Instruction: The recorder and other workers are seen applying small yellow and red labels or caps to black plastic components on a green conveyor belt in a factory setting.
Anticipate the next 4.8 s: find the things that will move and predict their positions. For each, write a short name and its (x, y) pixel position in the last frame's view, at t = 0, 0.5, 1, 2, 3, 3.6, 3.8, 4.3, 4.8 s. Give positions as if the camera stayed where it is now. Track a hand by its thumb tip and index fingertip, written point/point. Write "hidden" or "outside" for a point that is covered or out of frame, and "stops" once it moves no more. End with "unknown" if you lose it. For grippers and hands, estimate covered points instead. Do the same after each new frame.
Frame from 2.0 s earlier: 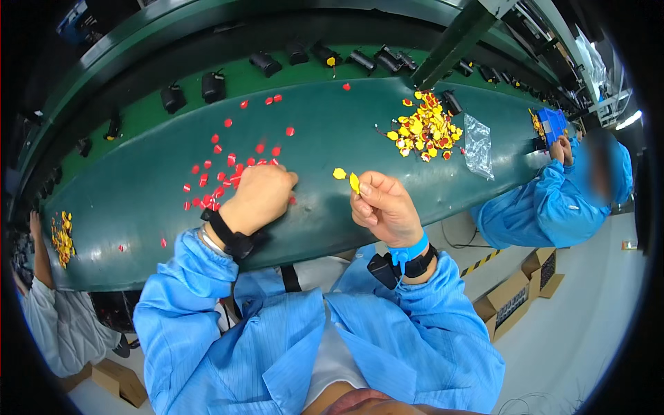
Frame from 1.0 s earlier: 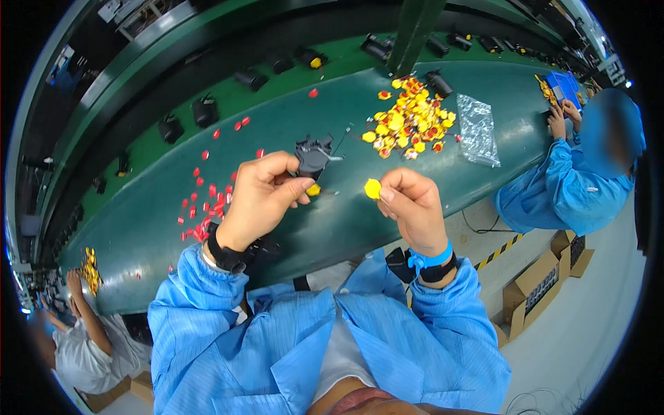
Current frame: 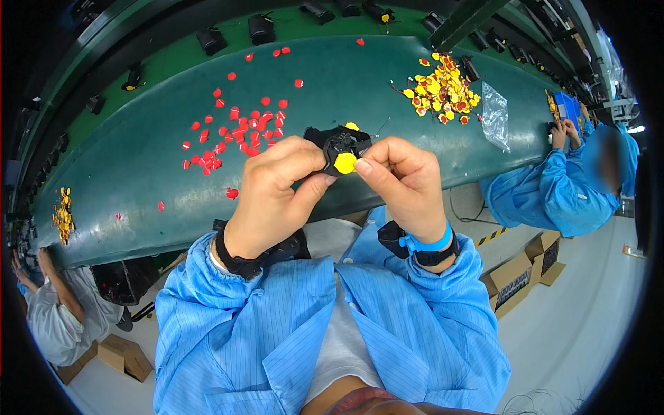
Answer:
black plastic housing: (337, 145) (335, 145) (204, 52) (194, 46) stops
black plastic housing: (261, 28) (261, 28) (261, 28) (261, 28) (261, 28) (261, 28) (261, 28) (261, 28) outside
yellow hexagonal wired piece: (345, 163) (332, 166) (273, 119) (189, 57) stops
yellow hexagonal wired piece: hidden hidden hidden (382, 53) (419, 82) (379, 94) (378, 93) (444, 72) (458, 85)
yellow hexagonal wired piece: hidden hidden hidden (372, 91) (370, 140) stops
left hand: (327, 179)/(324, 166) (339, 171)/(323, 175) (214, 66)/(205, 64) (374, 70)/(373, 69) (299, 102)/(299, 100) (331, 113)/(328, 98) (356, 113)/(358, 105) (353, 9)/(342, 18) (375, 12)/(364, 19)
right hand: (360, 164)/(363, 169) (350, 176)/(356, 181) (426, 80)/(427, 70) (382, 76)/(386, 71) (412, 101)/(415, 94) (374, 115)/(378, 112) (371, 121)/(373, 118) (424, 104)/(422, 107) (437, 117)/(434, 121)

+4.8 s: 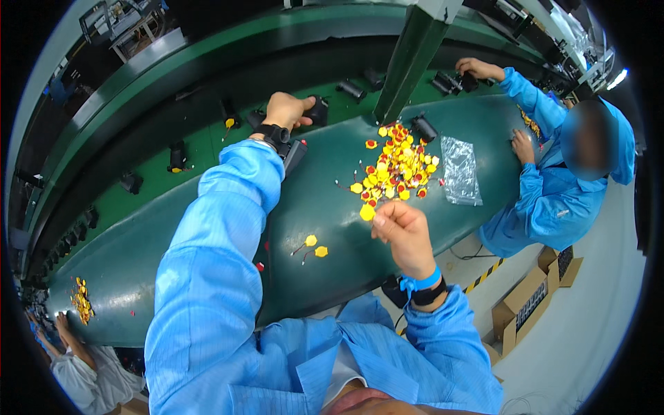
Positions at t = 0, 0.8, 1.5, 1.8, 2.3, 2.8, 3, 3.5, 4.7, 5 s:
black plastic housing: (316, 109) (290, 250) (269, 293) (267, 292) (181, 215) (190, 144) (187, 149) (178, 205) stops
yellow hexagonal wired piece: (367, 213) (287, 284) (262, 326) (223, 252) (199, 184) (191, 152) (189, 155) (179, 216) stops
yellow hexagonal wired piece: hidden hidden hidden hidden hidden hidden hidden (279, 237) (282, 266) (289, 257)
left hand: (314, 99)/(306, 111) (287, 267)/(282, 247) (284, 305)/(274, 296) (281, 298)/(275, 296) (196, 230)/(186, 231) (188, 155)/(186, 143) (186, 164)/(183, 147) (268, 244)/(280, 244) (256, 264)/(256, 263) (230, 262)/(236, 254)
right hand: (377, 217)/(376, 221) (316, 258)/(317, 260) (296, 294)/(304, 296) (290, 299)/(299, 303) (333, 229)/(337, 209) (387, 148)/(382, 141) (386, 144)/(382, 138) (296, 241)/(295, 242) (290, 279)/(296, 281) (300, 268)/(305, 272)

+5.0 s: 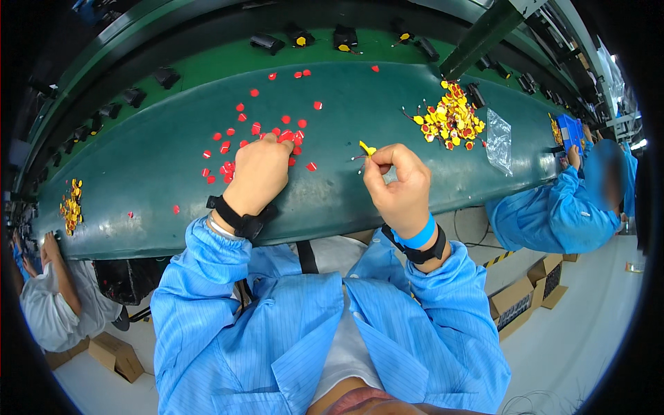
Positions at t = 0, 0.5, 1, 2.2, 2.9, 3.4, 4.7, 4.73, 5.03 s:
black plastic housing: (426, 49) (426, 49) (426, 49) hidden (438, 31) (378, 148) (341, 185) (341, 184) (336, 182)
yellow hexagonal wired piece: (365, 147) (349, 159) (306, 199) (440, 154) (445, 147) (401, 145) (350, 200) (350, 199) (344, 200)
left hand: (275, 158)/(285, 150) (255, 165)/(257, 153) (314, 207)/(312, 191) (442, 47)/(449, 39) (394, 35)/(418, 30) (334, 160)/(371, 115) (335, 211)/(330, 201) stops
right hand: (371, 164)/(379, 166) (359, 171)/(366, 174) (323, 206)/(328, 203) (438, 166)/(436, 168) (441, 153)/(437, 157) (414, 149)/(400, 148) (366, 203)/(366, 207) (364, 202)/(364, 206) (357, 202)/(360, 207)

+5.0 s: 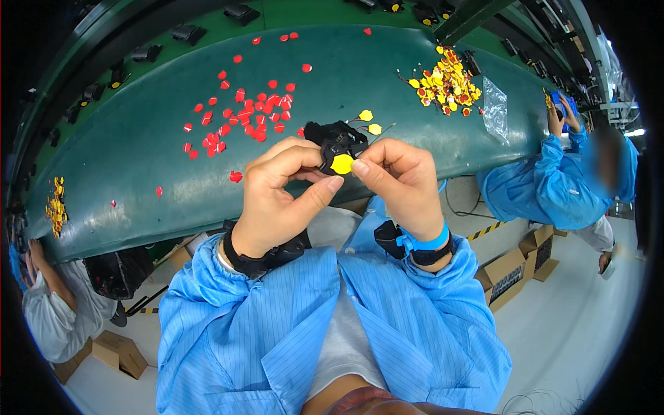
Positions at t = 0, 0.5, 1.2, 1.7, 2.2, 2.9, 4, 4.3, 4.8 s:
black plastic housing: (335, 142) (322, 141) (322, 138) (330, 2) outside stops
yellow hexagonal wired piece: (341, 164) (325, 161) (326, 154) (333, 5) outside hidden hidden hidden hidden
yellow hexagonal wired piece: hidden hidden hidden hidden (437, 71) (368, 116) (384, 143) (405, 132) (449, 132)
left hand: (336, 179)/(327, 165) (321, 169)/(310, 169) (316, 160)/(315, 163) (330, 2)/outside (332, 27)/(331, 23) (345, 120)/(346, 113) (294, 125)/(298, 121) (287, 127)/(279, 125) outside/(285, 6)
right hand: (357, 166)/(359, 172) (336, 170)/(344, 161) (324, 160)/(331, 112) (435, 85)/(439, 82) (444, 60)/(442, 64) (394, 107)/(393, 100) (393, 142)/(392, 154) (414, 133)/(413, 141) (454, 133)/(453, 139)

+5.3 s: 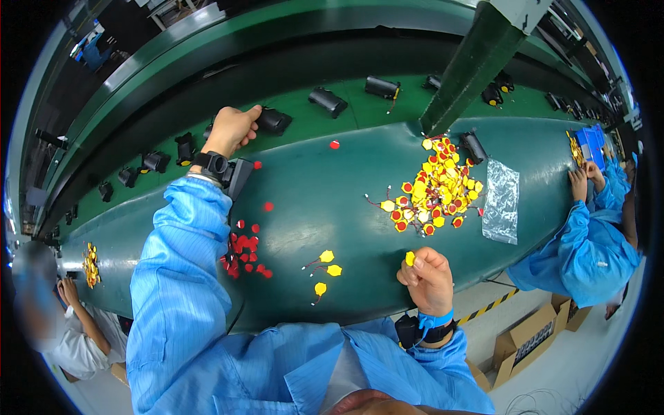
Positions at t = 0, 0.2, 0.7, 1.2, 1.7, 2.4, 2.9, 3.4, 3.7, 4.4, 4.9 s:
black plastic housing: (157, 189) (157, 189) (229, 130) (210, 235) (223, 320) (223, 329) (235, 333) (252, 325) (259, 255) (305, 127) (305, 127)
yellow hexagonal wired piece: (410, 258) (413, 262) (409, 258) (343, 275) (269, 296) (260, 308) (266, 319) (272, 277) (275, 253) (306, 137) (306, 137)
yellow hexagonal wired piece: (327, 256) (327, 256) (327, 256) (327, 256) (327, 256) (327, 256) (327, 256) (327, 256) (327, 256) (327, 256) (307, 279)
left hand: (260, 106)/(253, 128) (230, 113)/(222, 133) (235, 117)/(232, 136) (270, 209)/(266, 206) (269, 291)/(264, 284) (265, 310)/(262, 305) (267, 320)/(265, 318) (269, 321)/(277, 312) (246, 281)/(251, 262) (253, 292)/(256, 286) (274, 306)/(279, 301)
right hand: (418, 258)/(416, 268) (420, 261)/(417, 271) (419, 258)/(417, 267) (357, 273)/(357, 277) (282, 294)/(286, 295) (271, 312)/(276, 317) (268, 322)/(281, 263) (269, 316)/(276, 265) (271, 258)/(287, 203) (353, 147)/(358, 125) (315, 246)/(316, 239)

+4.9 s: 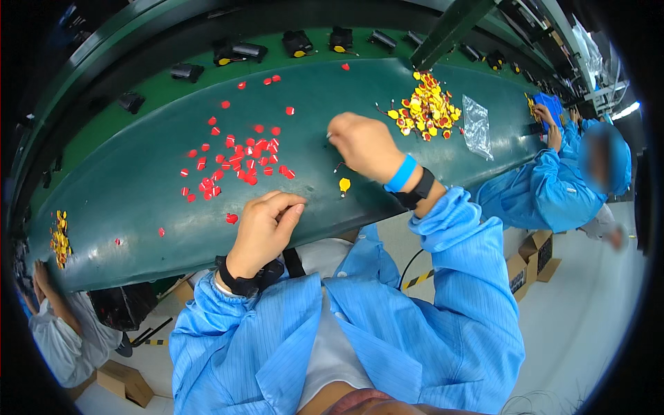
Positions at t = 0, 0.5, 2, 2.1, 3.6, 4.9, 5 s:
black plastic housing: (187, 72) (187, 72) (187, 72) (187, 72) (300, 186) (297, 185) (293, 182)
yellow hexagonal wired piece: (337, 166) (325, 185) (399, 173) (399, 172) (308, 188) (298, 198) (294, 193)
left hand: (298, 209)/(302, 203) (316, 189)/(320, 181) (240, 105)/(234, 106) (232, 90)/(227, 93) (296, 214)/(289, 199) (288, 204)/(285, 207) (284, 197)/(283, 202)
right hand: (334, 144)/(335, 138) (348, 190)/(349, 177) (411, 174)/(406, 187) (410, 173)/(406, 185) (320, 195)/(328, 203) (296, 201)/(299, 153) (293, 199)/(298, 150)

